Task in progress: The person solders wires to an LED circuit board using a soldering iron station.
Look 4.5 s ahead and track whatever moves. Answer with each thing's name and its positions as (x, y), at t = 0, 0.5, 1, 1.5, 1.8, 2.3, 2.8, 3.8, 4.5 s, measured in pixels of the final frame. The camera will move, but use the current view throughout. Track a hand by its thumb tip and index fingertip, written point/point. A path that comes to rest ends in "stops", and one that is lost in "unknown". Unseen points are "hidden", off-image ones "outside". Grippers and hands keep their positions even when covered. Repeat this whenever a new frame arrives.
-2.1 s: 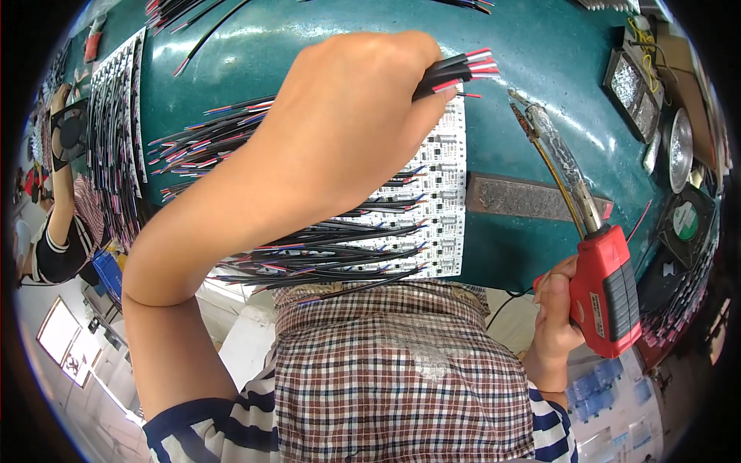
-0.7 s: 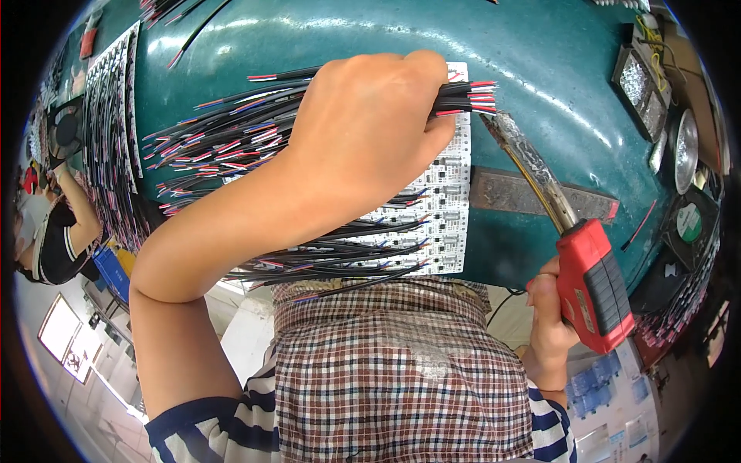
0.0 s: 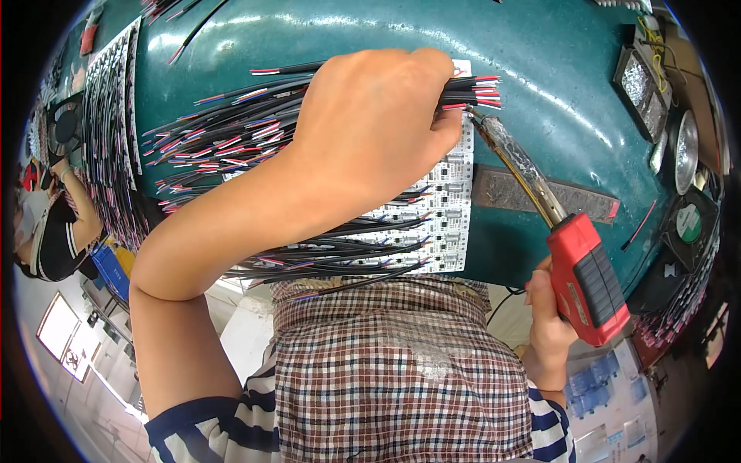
red soldering gun: (572, 237) (574, 240) (582, 247) (567, 245) (587, 254) (605, 254) (593, 258) (567, 246) (578, 252)
bundle of black wires: (457, 91) (458, 92) (459, 92) (462, 84) (463, 83) (448, 59) (455, 107) (456, 124) (455, 122)
left hand: (449, 106)/(426, 94) (450, 106)/(424, 94) (447, 105)/(424, 94) (444, 104)/(431, 91) (448, 102)/(429, 93) (445, 78)/(430, 66) (447, 118)/(439, 94) (450, 131)/(435, 115) (453, 134)/(432, 109)
right hand: (524, 276)/(539, 263) (534, 274)/(549, 259) (536, 279)/(551, 269) (523, 282)/(537, 269) (534, 285)/(545, 277) (556, 279)/(565, 270) (546, 286)/(559, 273) (530, 282)/(542, 263) (540, 288)/(553, 273)

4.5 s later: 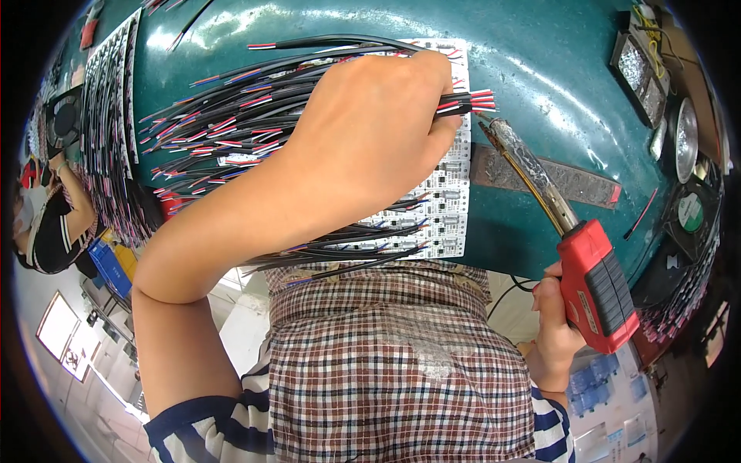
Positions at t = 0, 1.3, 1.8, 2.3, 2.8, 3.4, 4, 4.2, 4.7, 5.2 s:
red soldering gun: (582, 242) (636, 171) (646, 151) (565, 283) (549, 261) (566, 274) (555, 270) (553, 267) (557, 270) (549, 264)
bundle of black wires: (454, 104) (461, 90) (457, 90) (460, 91) (461, 91) (450, 72) (444, 118) (448, 122) (447, 112) (444, 109)
flat gray metal bar: (556, 179) (543, 172) (547, 142) (554, 138) stops
left hand: (452, 117)/(430, 92) (450, 110)/(434, 91) (441, 106)/(430, 96) (441, 105)/(426, 97) (443, 105)/(426, 97) (457, 93)/(438, 74) (439, 136)/(425, 116) (443, 135)/(429, 115) (454, 138)/(426, 129) (450, 129)/(422, 124)
right hand: (544, 280)/(558, 263) (561, 200)/(603, 170) (566, 177)/(620, 160) (511, 310)/(523, 292) (500, 294)/(510, 277) (505, 301)/(512, 285) (501, 302)/(508, 289) (499, 300)/(508, 285) (501, 302)/(507, 291) (498, 298)/(507, 281)

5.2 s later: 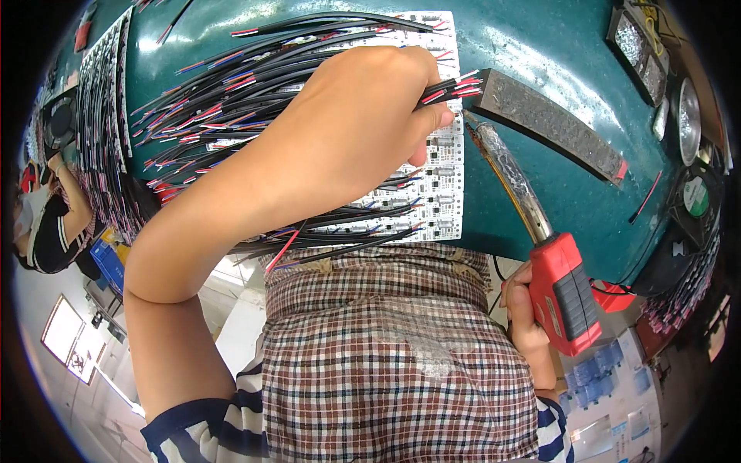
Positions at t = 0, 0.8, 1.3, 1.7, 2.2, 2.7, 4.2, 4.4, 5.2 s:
red soldering gun: (553, 253) (556, 259) (561, 261) (552, 260) (560, 266) (551, 263) (548, 258) (560, 259) (533, 246)
bundle of black wires: (439, 91) (444, 94) (445, 90) (444, 90) (446, 86) (449, 83) (451, 96) (451, 88) outside
left hand: (446, 113)/(417, 108) (444, 112)/(414, 110) (443, 110)/(414, 108) (446, 112)/(424, 105) (449, 112)/(427, 100) (447, 109)/(429, 99) (443, 115)/(421, 108) (443, 107)/(423, 100) (330, 39)/(321, 21)
right hand: (500, 289)/(510, 271) (504, 294)/(515, 276) (504, 295)/(514, 276) (503, 296)/(513, 276) (505, 299)/(517, 278) (503, 300)/(514, 282) (500, 291)/(507, 276) (503, 291)/(511, 278) (496, 273)/(506, 265)

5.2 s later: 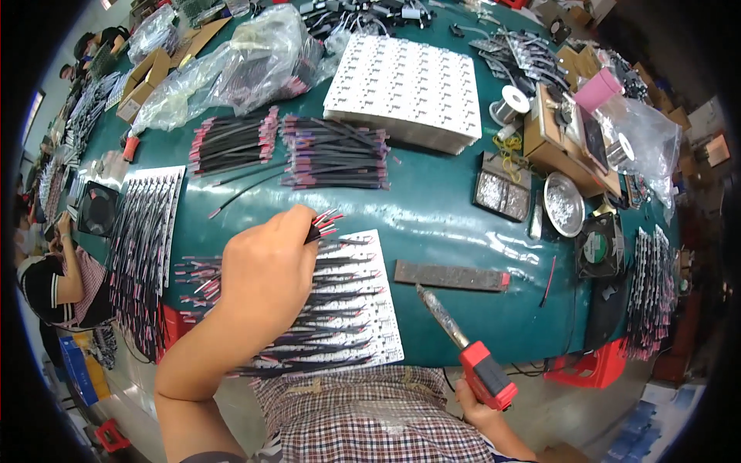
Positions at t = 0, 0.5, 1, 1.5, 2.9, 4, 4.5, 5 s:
red soldering gun: (475, 358) (494, 356) (480, 358) (479, 356) (491, 360) (503, 366) stops
bundle of black wires: (314, 230) (361, 286) (369, 289) (376, 291) (378, 284) (380, 286) (372, 277) (379, 314)
left hand: (319, 253)/(315, 244) (372, 295)/(356, 294) (376, 300)/(359, 293) (376, 300)/(361, 294) (376, 301)/(362, 295) (375, 300)/(367, 295) (372, 290)/(364, 285) (372, 322)/(372, 309)
right hand: (451, 387)/(458, 378) (459, 390)/(462, 380) (452, 395)/(454, 383) (450, 393)/(454, 383) (459, 399)/(462, 388) (464, 404)/(467, 393) stops

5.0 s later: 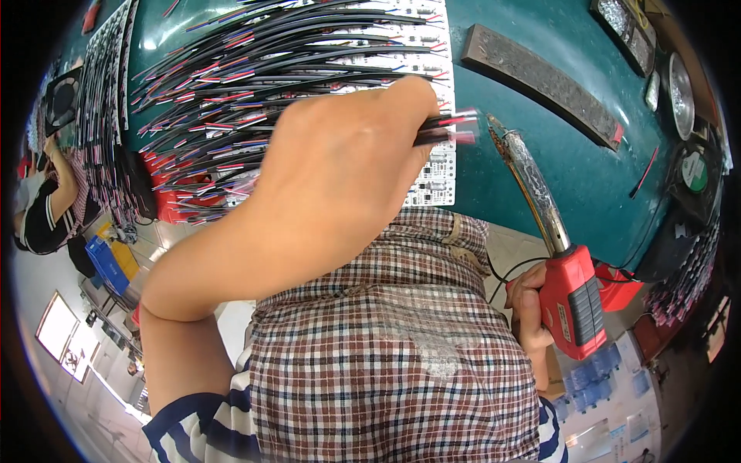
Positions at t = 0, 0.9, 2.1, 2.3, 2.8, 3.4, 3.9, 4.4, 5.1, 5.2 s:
red soldering gun: (567, 264) (542, 254) (549, 266) (547, 265) (552, 268) (558, 267) (545, 267) (556, 273) (558, 279) (559, 280)
bundle of black wires: (435, 128) (436, 127) (437, 127) (436, 125) (436, 126) (436, 126) (436, 124) (436, 123) (443, 88) (432, 141)
left hand: (420, 140)/(423, 116) (438, 140)/(414, 128) (441, 142)/(422, 121) (442, 139)/(422, 120) (440, 139)/(421, 124) (440, 136)/(418, 123) (439, 139)/(425, 116) (437, 137)/(424, 117) (431, 100)/(418, 85) (439, 139)/(429, 122)
right hand: (512, 290)/(515, 279) (497, 289)/(507, 271) (500, 300)/(508, 287) (499, 298)/(509, 286) (501, 296)/(509, 285) (503, 298)/(512, 283) (499, 302)/(509, 285) (504, 299)/(510, 290) stops

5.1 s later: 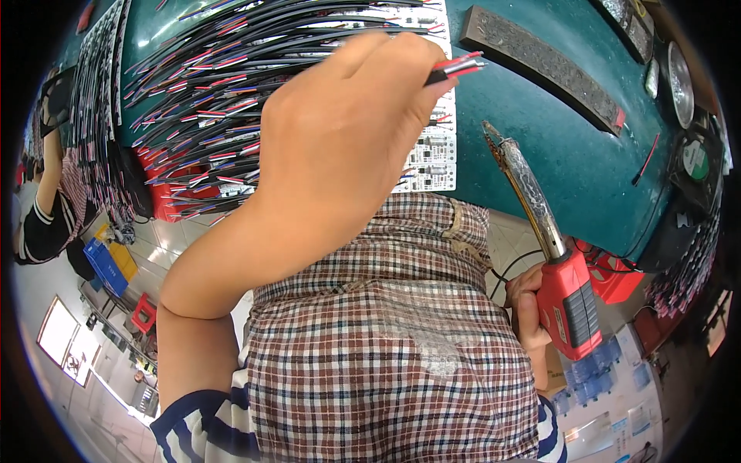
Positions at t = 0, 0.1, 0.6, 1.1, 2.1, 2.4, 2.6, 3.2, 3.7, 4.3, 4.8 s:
red soldering gun: (562, 270) (562, 271) (552, 274) (541, 266) (548, 268) (543, 267) (543, 267) (546, 269) (539, 270) (552, 276) (558, 278)
bundle of black wires: (441, 71) (431, 126) (437, 151) (431, 145) (434, 139) (433, 130) (433, 130) (433, 132) (433, 128) (435, 125) (430, 71)
left hand: (430, 83)/(416, 68) (439, 124)/(427, 107) (413, 161)/(424, 138) (411, 153)/(415, 136) (421, 148)/(416, 130) (435, 151)/(415, 131) (435, 150)/(415, 132) (431, 146)/(411, 135) (433, 147)/(414, 130) (432, 144)/(412, 130) (418, 81)/(413, 62)
right hand: (510, 294)/(513, 286) (511, 295)/(513, 287) (504, 300)/(508, 286) (495, 302)/(508, 282) (500, 300)/(510, 287) (499, 300)/(511, 281) (496, 303)/(508, 282) (494, 306)/(504, 290) (495, 304)/(512, 279) (505, 300)/(511, 286) (503, 303)/(508, 291)

